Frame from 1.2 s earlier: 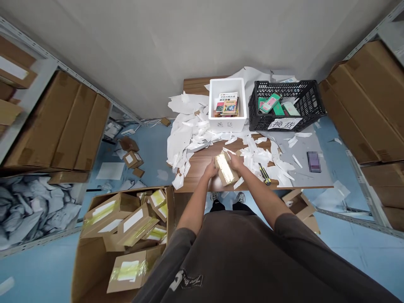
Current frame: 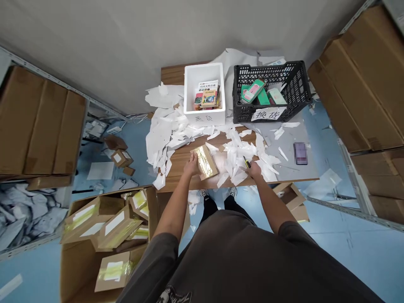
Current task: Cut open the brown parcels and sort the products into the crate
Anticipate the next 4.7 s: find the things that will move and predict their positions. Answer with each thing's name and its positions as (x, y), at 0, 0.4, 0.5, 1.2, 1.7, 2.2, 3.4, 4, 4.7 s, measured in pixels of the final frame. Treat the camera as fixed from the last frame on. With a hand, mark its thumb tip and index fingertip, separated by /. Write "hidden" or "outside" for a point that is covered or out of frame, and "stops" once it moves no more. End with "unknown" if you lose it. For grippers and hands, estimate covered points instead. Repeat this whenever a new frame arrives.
small brown taped parcel: (205, 162) (208, 163) (207, 161) (205, 159) (206, 157) (205, 161) (210, 162) (206, 172) (207, 172)
yellow and black utility knife: (247, 164) (218, 155) (212, 155) (198, 155) (199, 155) hidden (224, 160) (223, 173) (224, 179)
left hand: (204, 176)/(197, 152) (208, 177)/(199, 153) (208, 177)/(199, 153) (207, 178)/(201, 154) (207, 179)/(201, 154) (204, 178)/(199, 155) (210, 179)/(215, 170) (214, 183)/(213, 172) (215, 183)/(213, 170)
right hand: (248, 168)/(249, 165) (217, 150)/(219, 146) (211, 151)/(213, 145) (202, 164)/(204, 154) (201, 167)/(203, 154) (206, 178)/(209, 165) (218, 168)/(227, 154) (225, 171)/(224, 171) (227, 180)/(227, 181)

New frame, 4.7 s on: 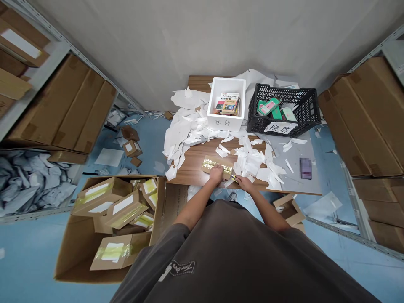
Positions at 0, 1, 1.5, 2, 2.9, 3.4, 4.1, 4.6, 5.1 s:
yellow and black utility knife: (234, 178) (235, 175) (231, 164) (228, 154) (233, 166) (231, 172) (238, 179) (240, 183) (240, 179)
left hand: (223, 181)/(223, 169) (223, 171)/(221, 159) (222, 168)/(219, 160) (212, 179)/(213, 170) (222, 180)/(220, 172) (221, 181)/(220, 166) (220, 181)/(220, 167) (221, 179)/(220, 165) (220, 171)/(215, 157)

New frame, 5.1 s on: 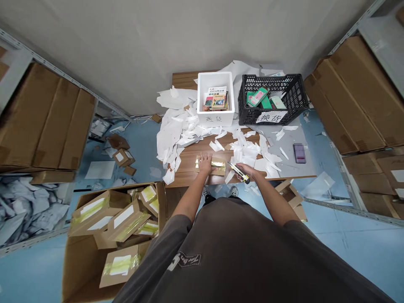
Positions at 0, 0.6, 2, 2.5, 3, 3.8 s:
small brown taped parcel: (210, 166) (212, 166) (208, 162) (210, 162) (209, 164) (201, 160)
yellow and black utility knife: (239, 173) (231, 170) (221, 155) (221, 168) (227, 168) (213, 174)
left hand: (218, 167)/(211, 154) (216, 163)/(214, 159) (209, 172)/(198, 164) (202, 168)/(202, 166) (208, 173)/(203, 164) (201, 168)/(194, 166)
right hand: (235, 164)/(233, 170) (230, 173)/(229, 170) (215, 150)/(217, 151) (215, 164)/(212, 160) (224, 165)/(221, 160) (208, 172)/(205, 166)

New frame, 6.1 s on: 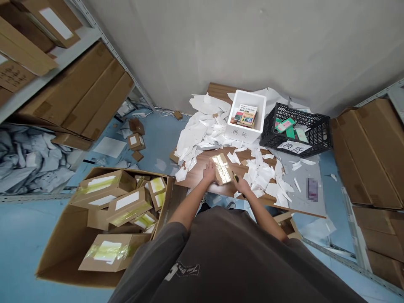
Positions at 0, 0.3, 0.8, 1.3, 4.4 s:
yellow and black utility knife: (235, 178) (238, 171) (236, 171) (234, 185) (242, 170)
left hand: (218, 185)/(216, 163) (222, 187)/(227, 173) (222, 187)/(228, 176) unknown
right hand: (230, 179)/(234, 180) (230, 176)/(237, 174) (230, 176)/(235, 171) (236, 187)/(237, 189) (232, 172)/(238, 169)

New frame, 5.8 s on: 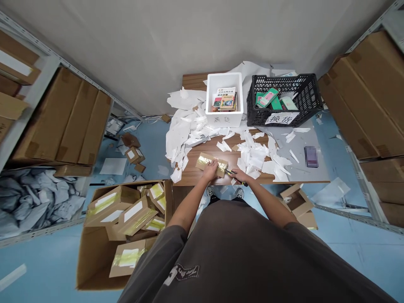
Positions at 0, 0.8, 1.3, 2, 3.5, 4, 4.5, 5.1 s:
small brown taped parcel: (212, 165) (213, 165) (212, 166) (213, 167) (213, 165) (206, 162) (206, 159) (209, 160)
yellow and black utility knife: (235, 177) (234, 173) (239, 175) (236, 174) (228, 159) (241, 157) (256, 167) (258, 168)
left hand: (218, 177)/(219, 164) (217, 178)/(219, 163) (219, 174)/(220, 163) (222, 167)/(217, 157) (212, 166)/(206, 160) (212, 171)/(202, 163) (210, 170)/(201, 162) (208, 165)/(201, 158)
right hand: (228, 176)/(233, 177) (229, 176)/(232, 175) (235, 178)/(238, 178) (234, 175)/(233, 172) (217, 163)/(222, 159) (239, 150)/(240, 155) (259, 163)/(260, 160) (213, 170)/(215, 161)

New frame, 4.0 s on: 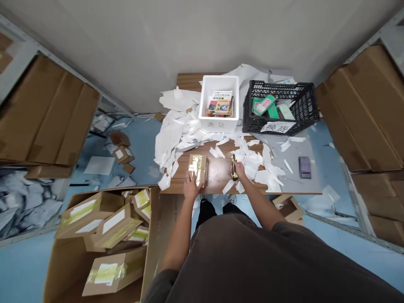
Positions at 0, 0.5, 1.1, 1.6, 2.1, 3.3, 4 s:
yellow and black utility knife: (234, 167) (250, 176) stops
left hand: (203, 180)/(193, 171) (201, 179)/(192, 170) (199, 173)/(192, 166) (188, 171)/(185, 162) (195, 173)/(197, 168) (198, 188)/(196, 187) (192, 186)/(189, 186)
right hand: (232, 159)/(234, 164) (252, 173)/(254, 170) (204, 180)/(207, 169) (203, 180)/(209, 170) (212, 177)/(213, 174) (203, 166)/(201, 153) (190, 174)/(194, 162)

